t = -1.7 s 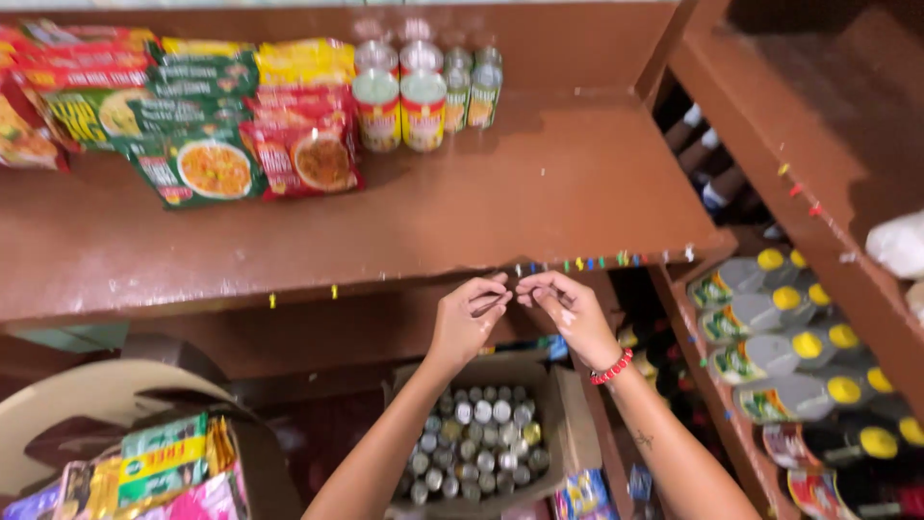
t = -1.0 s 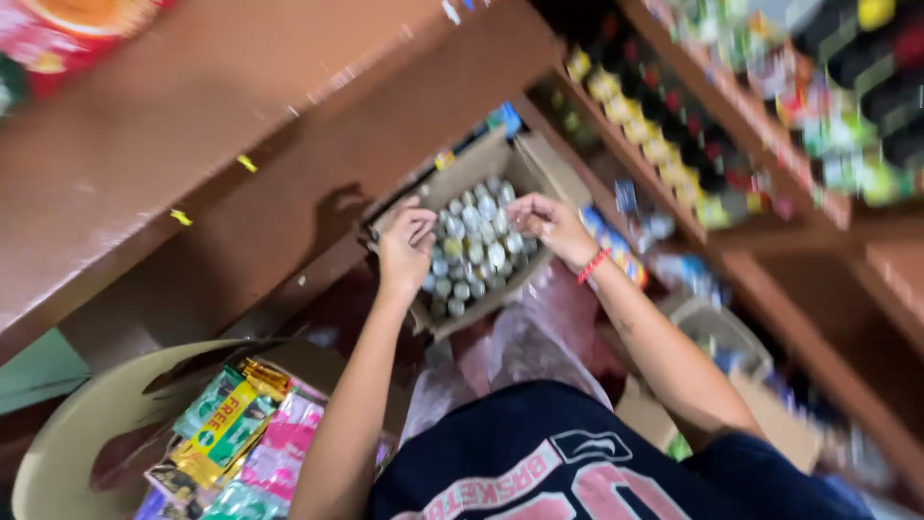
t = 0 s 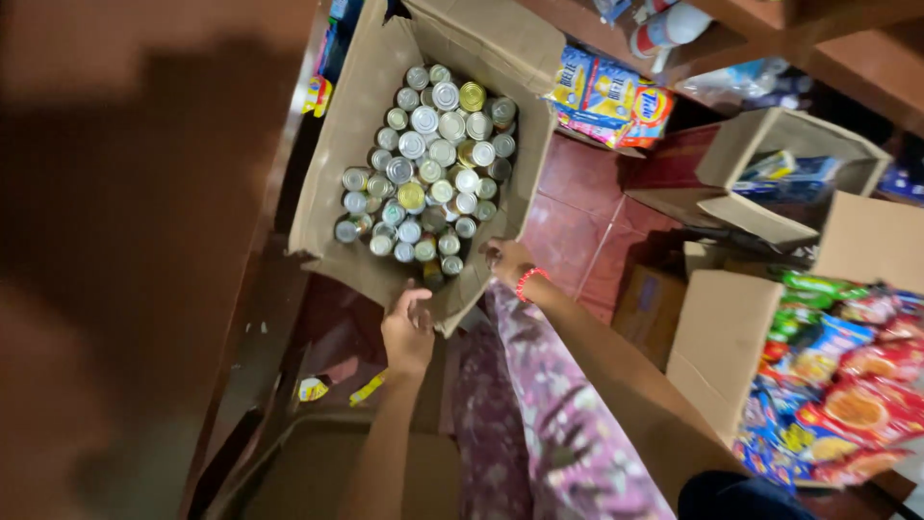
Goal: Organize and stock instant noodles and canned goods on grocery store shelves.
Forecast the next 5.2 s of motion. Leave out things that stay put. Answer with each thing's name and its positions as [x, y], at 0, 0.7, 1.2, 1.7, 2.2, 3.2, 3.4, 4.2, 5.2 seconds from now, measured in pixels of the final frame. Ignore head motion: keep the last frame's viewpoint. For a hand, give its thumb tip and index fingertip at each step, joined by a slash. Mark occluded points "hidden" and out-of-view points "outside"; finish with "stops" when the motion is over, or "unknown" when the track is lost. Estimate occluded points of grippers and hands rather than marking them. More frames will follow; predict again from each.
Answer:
yellow Argentina meat loaf can: hidden [474, 215] [445, 222] [416, 250] [399, 274] outside outside hidden hidden
yellow Argentina meat loaf can: [466, 182] [466, 182] [466, 182] [472, 175] [464, 191] outside hidden hidden hidden
left hand: [422, 309]/[423, 294] [419, 293]/[420, 288] [448, 262]/[417, 214] [413, 254]/[419, 252] [387, 280]/[410, 277] outside/[13, 514] outside unknown
right hand: [496, 259]/[484, 254] [477, 246]/[461, 217] [478, 232]/[473, 215] [469, 201]/[460, 189] [471, 218]/[467, 201] outside outside unknown

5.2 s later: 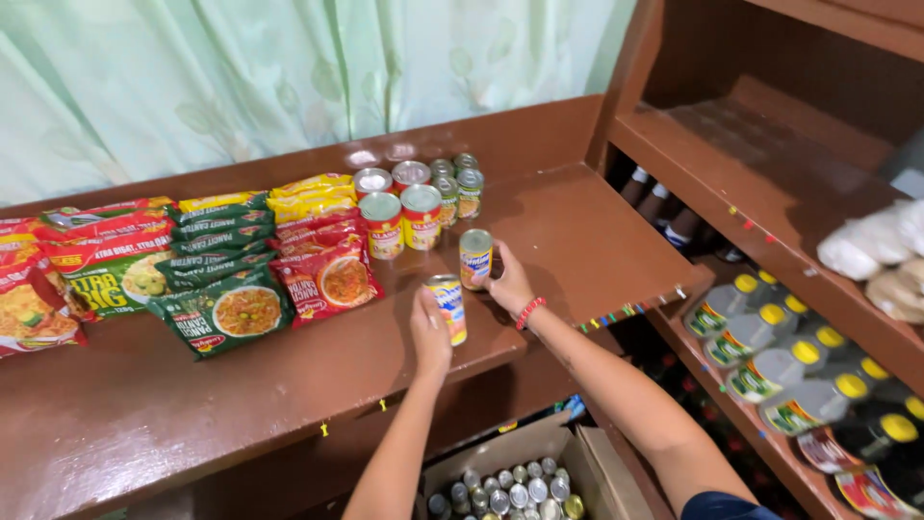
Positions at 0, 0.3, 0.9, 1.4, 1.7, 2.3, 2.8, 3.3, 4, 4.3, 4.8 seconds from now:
yellow Argentina meat loaf can: [448, 309] [453, 307] [449, 292] [467, 280] [508, 223] [498, 187] [484, 169] [484, 169] [484, 169] [484, 169] hidden
yellow Argentina meat loaf can: [475, 259] [468, 226] [460, 209] [460, 209] [460, 209] [457, 216] [470, 211] [485, 213] [482, 197] [482, 197] hidden
left hand: [426, 292]/[440, 289] [437, 287]/[446, 283] [433, 280]/[436, 272] [449, 280]/[448, 264] [482, 288]/[461, 260] [475, 260]/[450, 222] [463, 267]/[451, 219] [463, 269]/[454, 222] [469, 263]/[453, 225] [497, 280]/[477, 247] outside
right hand: [470, 279]/[478, 243] [463, 244]/[473, 215] [469, 242]/[485, 219] [458, 316]/[456, 277] [492, 237]/[507, 218] [492, 205]/[510, 188] [499, 215]/[493, 196] [473, 223]/[491, 209] [487, 224]/[511, 200] [589, 317]/[588, 299] outside

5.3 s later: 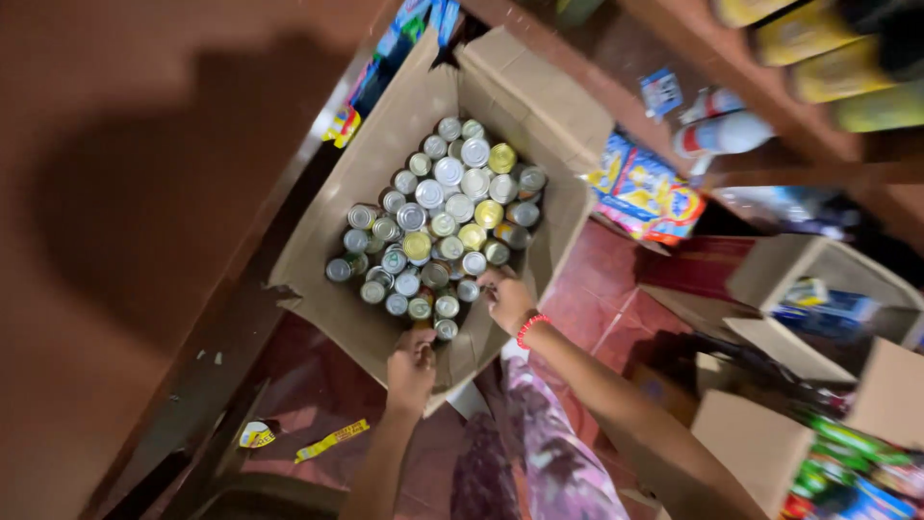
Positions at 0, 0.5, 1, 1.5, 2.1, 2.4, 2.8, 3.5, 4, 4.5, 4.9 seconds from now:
Argentina corned beef can: hidden [467, 230] [453, 260] [432, 305] [415, 331] [388, 338] [288, 400] [44, 208] hidden hidden hidden
Argentina corned beef can: hidden hidden hidden [485, 240] [481, 258] [475, 301] [432, 334] [302, 84] outside outside outside
left hand: [425, 349]/[430, 332] [438, 330]/[440, 315] [450, 294]/[421, 253] [413, 292]/[435, 294] [381, 317]/[413, 316] [329, 343]/[386, 331] outside/[238, 462] unknown
right hand: [490, 293]/[481, 282] [464, 261]/[447, 231] [469, 262]/[460, 243] [486, 256]/[482, 224] [481, 273]/[489, 240] [482, 328]/[470, 265] outside/[373, 385] unknown

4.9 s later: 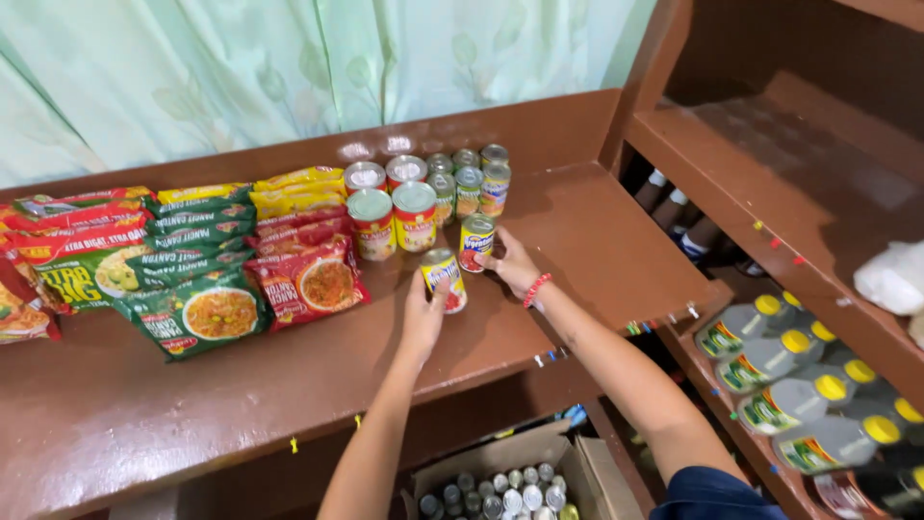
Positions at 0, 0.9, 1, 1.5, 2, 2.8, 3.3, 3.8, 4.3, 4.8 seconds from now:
Argentina corned beef can: [443, 280] [446, 281] [444, 279] [453, 278] [483, 217] [470, 223] stops
Argentina corned beef can: [475, 243] [444, 224] stops
left hand: [445, 277]/[440, 267] [446, 273]/[436, 259] [447, 274]/[437, 259] [454, 280]/[427, 249] [444, 283]/[426, 255] [452, 288]/[441, 262] [554, 453]/[599, 425] outside outside outside
right hand: [473, 258]/[478, 228] [465, 266]/[459, 251] [457, 290]/[454, 260] [450, 304]/[453, 268] [473, 234]/[487, 209] [493, 284]/[514, 242] [620, 414]/[610, 396] outside outside outside

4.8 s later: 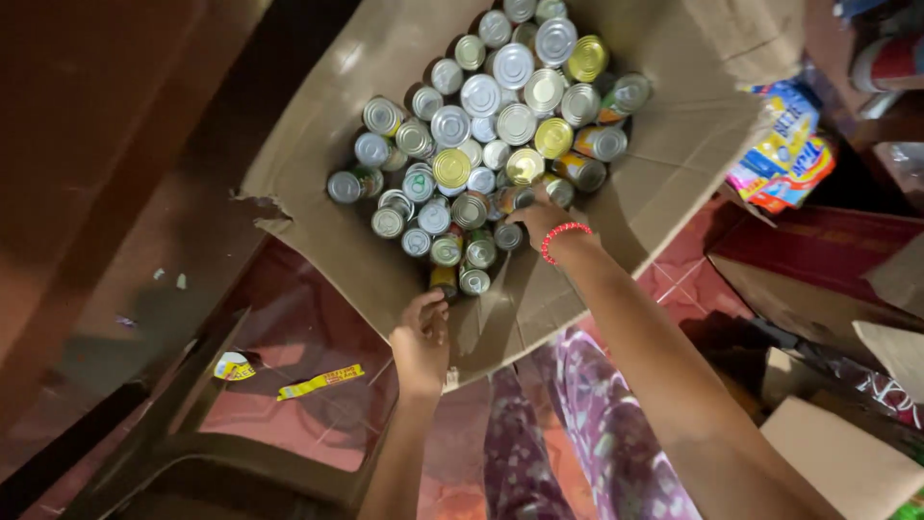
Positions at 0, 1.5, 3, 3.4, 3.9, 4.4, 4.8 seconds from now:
yellow Argentina meat loaf can: [517, 199] [399, 316] hidden hidden hidden hidden hidden
left hand: [439, 318]/[437, 296] [376, 304]/[391, 287] unknown
right hand: [537, 228]/[510, 220] [453, 262]/[434, 250] unknown

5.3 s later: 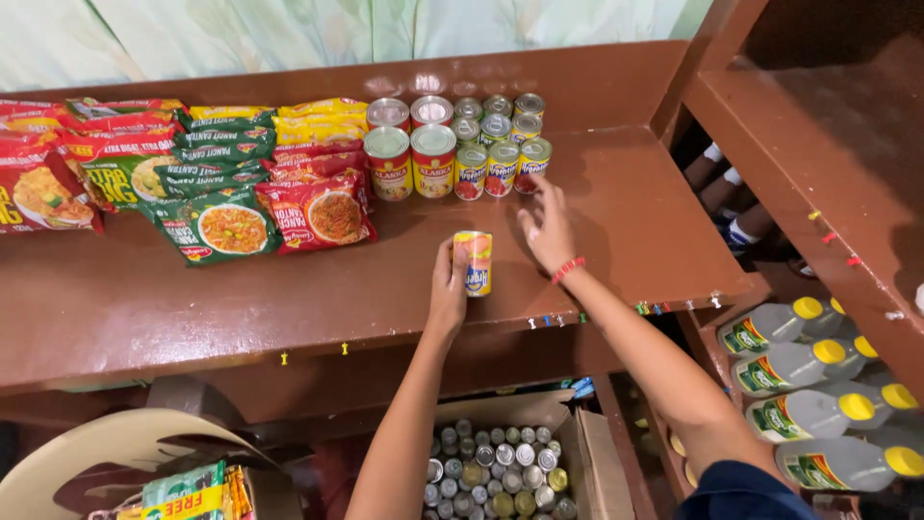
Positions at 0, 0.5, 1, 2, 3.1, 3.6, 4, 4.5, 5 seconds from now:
yellow Argentina meat loaf can: [472, 263] [486, 279] [567, 207] [549, 128] hidden hidden hidden hidden hidden
left hand: [461, 247]/[468, 237] [457, 250]/[478, 244] [476, 265]/[482, 255] [480, 255]/[487, 251] [501, 516]/[508, 512] outside outside outside outside
right hand: [520, 214]/[533, 176] [516, 295]/[478, 251] [548, 208]/[574, 191] [538, 141]/[561, 123] outside outside outside outside outside

